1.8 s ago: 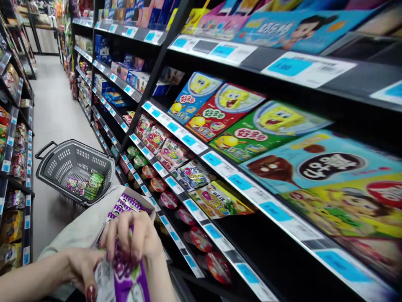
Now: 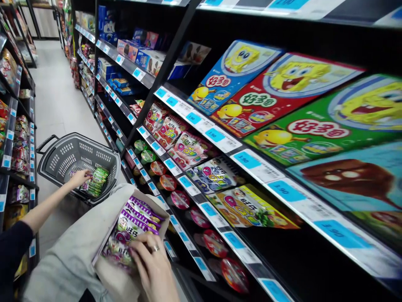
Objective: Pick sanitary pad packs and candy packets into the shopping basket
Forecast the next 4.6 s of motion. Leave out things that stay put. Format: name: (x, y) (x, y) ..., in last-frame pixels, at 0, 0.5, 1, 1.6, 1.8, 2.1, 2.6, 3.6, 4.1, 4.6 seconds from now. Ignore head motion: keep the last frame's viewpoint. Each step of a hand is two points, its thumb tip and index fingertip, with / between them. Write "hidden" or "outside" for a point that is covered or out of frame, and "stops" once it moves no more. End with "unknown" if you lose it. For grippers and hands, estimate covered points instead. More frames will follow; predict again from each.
purple grape candy packet: (77, 177) (73, 195) (73, 195) (73, 195) (73, 195) hidden hidden hidden hidden hidden
purple grape candy packet: (121, 247) outside outside (131, 252) (131, 250) (96, 186) (82, 173) (77, 193) stops
purple grape candy packet: hidden (134, 266) (134, 266) (134, 266) (134, 266) (134, 266) (128, 243) outside hidden (155, 299)
right hand: (135, 247)/(128, 251) (130, 271)/(128, 284) (147, 252)/(137, 236) (147, 219)/(136, 212) (145, 217)/(135, 211) (156, 216)/(146, 206) (137, 247)/(135, 234) unknown

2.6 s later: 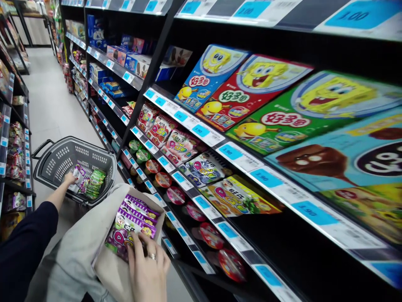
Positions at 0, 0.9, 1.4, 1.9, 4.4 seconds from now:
purple grape candy packet: (79, 176) (73, 193) (73, 193) (73, 193) hidden
purple grape candy packet: (124, 237) (140, 283) hidden (142, 272) hidden
purple grape candy packet: hidden (127, 248) (127, 248) hidden (133, 284)
left hand: (80, 176)/(78, 176) (104, 301)/(140, 275) outside (133, 273)/(130, 251) (137, 279)/(140, 274)

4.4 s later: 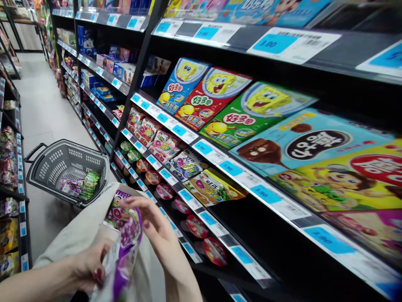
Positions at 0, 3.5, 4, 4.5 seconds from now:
purple grape candy packet: hidden (82, 175) (72, 179) (75, 184)
left hand: (126, 260)/(129, 258) (79, 186)/(76, 183) (71, 176)/(70, 177) (80, 181)/(79, 179)

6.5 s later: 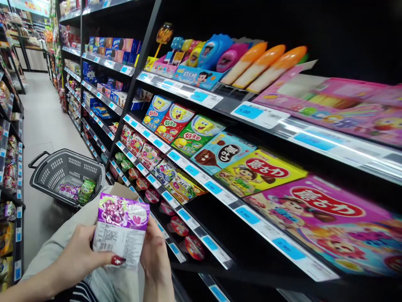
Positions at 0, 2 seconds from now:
purple grape candy packet: (121, 230) (136, 194)
left hand: (123, 262)/(121, 251) (76, 184)/(74, 184)
right hand: (167, 230)/(135, 209) (144, 192)/(143, 194)

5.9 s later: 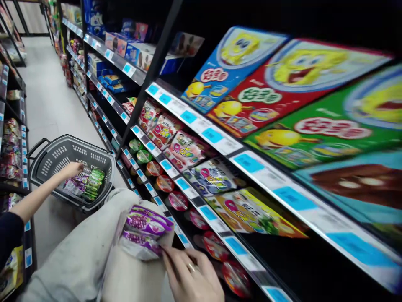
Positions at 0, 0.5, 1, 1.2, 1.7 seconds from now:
purple grape candy packet: (141, 244) (143, 236) (145, 229) (142, 233) hidden
purple grape candy packet: hidden (78, 182) (81, 181) (80, 180) (140, 288)
left hand: (86, 171)/(85, 170) (87, 190)/(87, 187) (79, 183)/(77, 184) (72, 183)/(73, 187) (146, 267)/(138, 282)

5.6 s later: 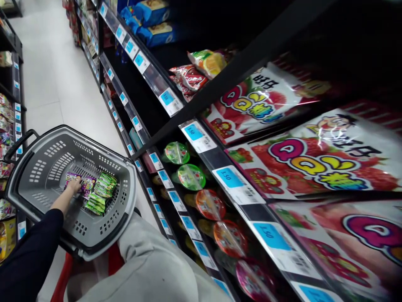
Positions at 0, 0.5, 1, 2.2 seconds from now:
purple grape candy packet: (75, 182) (66, 224) hidden outside

